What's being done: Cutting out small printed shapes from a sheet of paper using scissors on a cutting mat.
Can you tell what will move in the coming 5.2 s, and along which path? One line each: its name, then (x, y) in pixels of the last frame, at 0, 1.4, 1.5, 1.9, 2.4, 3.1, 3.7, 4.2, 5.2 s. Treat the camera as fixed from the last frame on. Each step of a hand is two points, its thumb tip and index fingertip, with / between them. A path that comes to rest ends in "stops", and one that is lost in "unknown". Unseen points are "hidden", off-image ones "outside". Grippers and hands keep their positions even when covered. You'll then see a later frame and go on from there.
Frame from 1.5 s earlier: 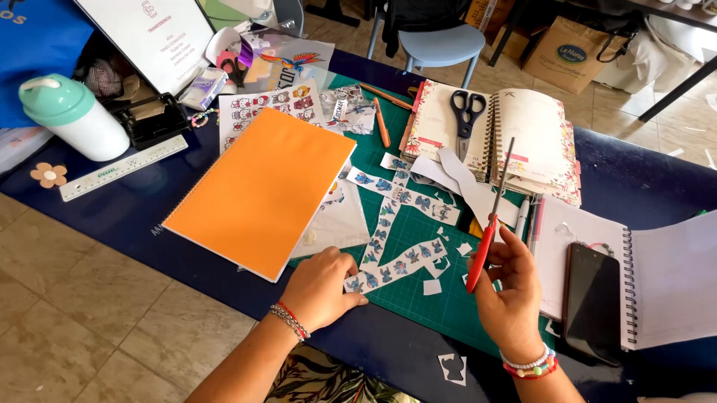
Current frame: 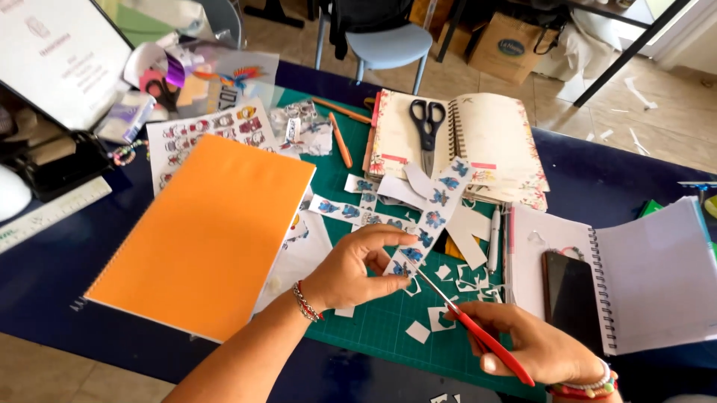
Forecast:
red-handled scissors: (459, 313) (451, 322) (451, 323) (451, 325) (478, 269) (434, 303) stops
paper strip of blue cartoon prints: (434, 218) (433, 240) (433, 241) (425, 237) (414, 249) stops
small blue cartoon paper cutout: hidden hidden hidden (401, 291) (380, 269) (407, 261) (409, 269) stops
left hand: (407, 282)/(416, 242) (403, 308)/(415, 267) (403, 309)/(416, 267) (400, 306)/(414, 261) (387, 279)/(394, 264) (407, 266)/(406, 250) (412, 272)/(408, 259) (414, 275)/(408, 260) (408, 269)/(407, 254)
right hand: (479, 360)/(440, 320) (472, 369)/(439, 334) (472, 369)/(439, 335) (471, 371)/(439, 335) (466, 308)/(455, 279) (431, 351)/(412, 300) (425, 349)/(407, 299) (428, 344)/(408, 303) (427, 345)/(411, 315)

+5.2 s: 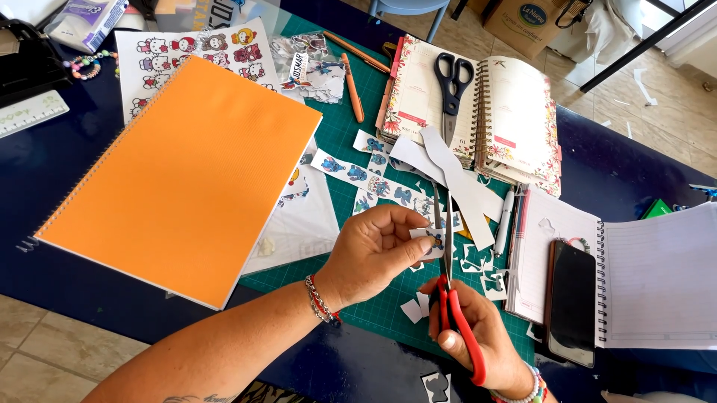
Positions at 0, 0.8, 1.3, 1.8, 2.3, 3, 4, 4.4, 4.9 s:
small blue cartoon paper cutout: (429, 243) (432, 254) (432, 253) (434, 259) (436, 258) (431, 246) (435, 246) (436, 251) (439, 255)
left hand: (428, 245)/(427, 228) (432, 254)/(426, 245) (434, 255)/(429, 243) (435, 260)/(429, 251) (435, 259)/(432, 247) (436, 261)/(428, 235) (432, 257)/(433, 238) (433, 260)/(435, 244) (431, 254)/(431, 247)
right hand: (444, 332)/(419, 293) (448, 340)/(419, 289) (445, 337)/(419, 291) (443, 337)/(418, 281) (444, 336)/(421, 286) (443, 337)/(421, 289) (442, 338)/(420, 283) stops

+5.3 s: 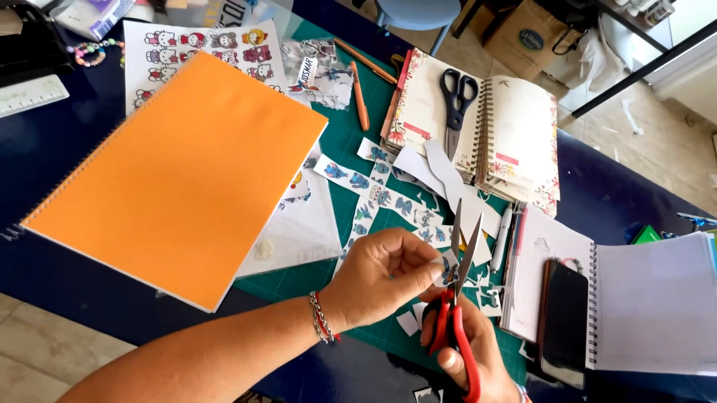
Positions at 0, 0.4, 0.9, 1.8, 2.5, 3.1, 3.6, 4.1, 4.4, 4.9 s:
small blue cartoon paper cutout: (447, 270) (447, 270) (442, 263) (441, 253) (444, 260) (444, 258) (437, 255) (442, 263) (441, 261) (445, 267)
left hand: (438, 269)/(436, 261) (438, 272)/(437, 263) (434, 260)/(438, 251) (435, 267)/(433, 249) (436, 272)/(433, 255) (435, 266)/(437, 249) (435, 256)/(430, 247) (435, 262)/(432, 256) stops

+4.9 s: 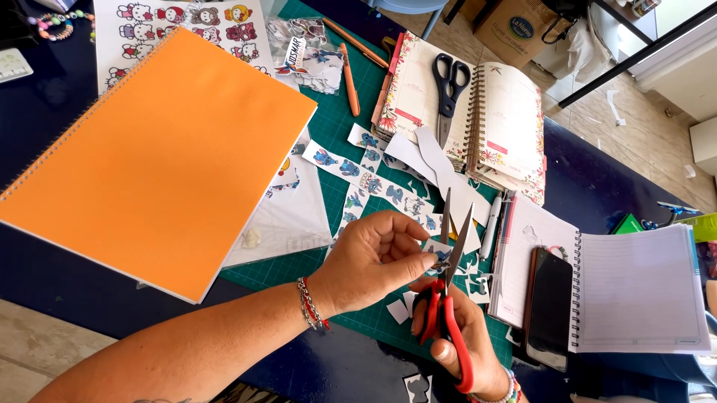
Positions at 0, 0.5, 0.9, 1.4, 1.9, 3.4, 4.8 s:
left hand: (430, 262)/(427, 242) (435, 271)/(424, 259) (430, 263)/(425, 249) (424, 253)/(427, 239) (428, 257)/(426, 241) (422, 250)/(427, 233) (426, 249)/(425, 239)
right hand: (439, 346)/(411, 285) (434, 342)/(412, 287) (434, 339)/(412, 283) (431, 335)/(412, 287) (429, 336)/(412, 285) (440, 341)/(412, 287) (438, 347)/(409, 289)

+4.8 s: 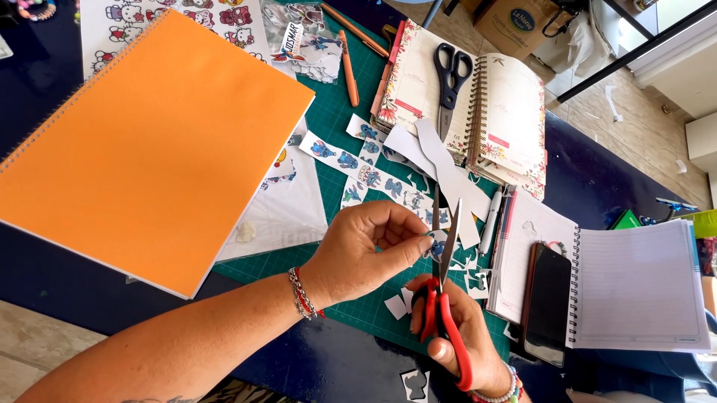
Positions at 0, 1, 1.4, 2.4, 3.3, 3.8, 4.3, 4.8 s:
small blue cartoon paper cutout: (437, 245) (441, 252) (438, 250) (434, 259) (444, 264) (447, 262) (445, 256) (431, 248)
left hand: (427, 244)/(425, 235) (428, 254)/(434, 239) (426, 248)/(435, 238) (432, 251)/(431, 246) (435, 263)/(428, 257) (436, 264)/(431, 262) (434, 259)/(428, 247) (424, 237)/(417, 225)

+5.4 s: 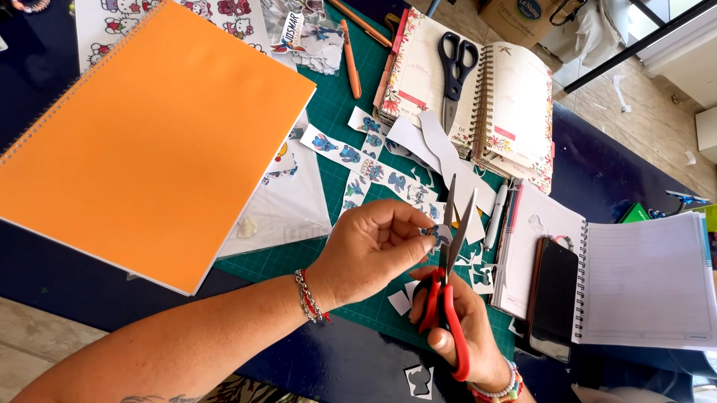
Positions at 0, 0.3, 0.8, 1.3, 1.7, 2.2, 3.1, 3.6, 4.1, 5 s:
small blue cartoon paper cutout: (438, 235) (440, 238) (438, 235) (439, 242) (434, 240) (436, 250) (445, 252) (445, 255) (445, 258) (436, 246)
left hand: (430, 247)/(432, 230) (432, 251)/(432, 235) (431, 239)/(430, 227) (431, 246)/(436, 232) (430, 238)/(430, 226) (432, 247)/(428, 241) (438, 254)/(438, 245) (437, 260)/(431, 251) (436, 258)/(432, 252) (430, 241)/(436, 234)

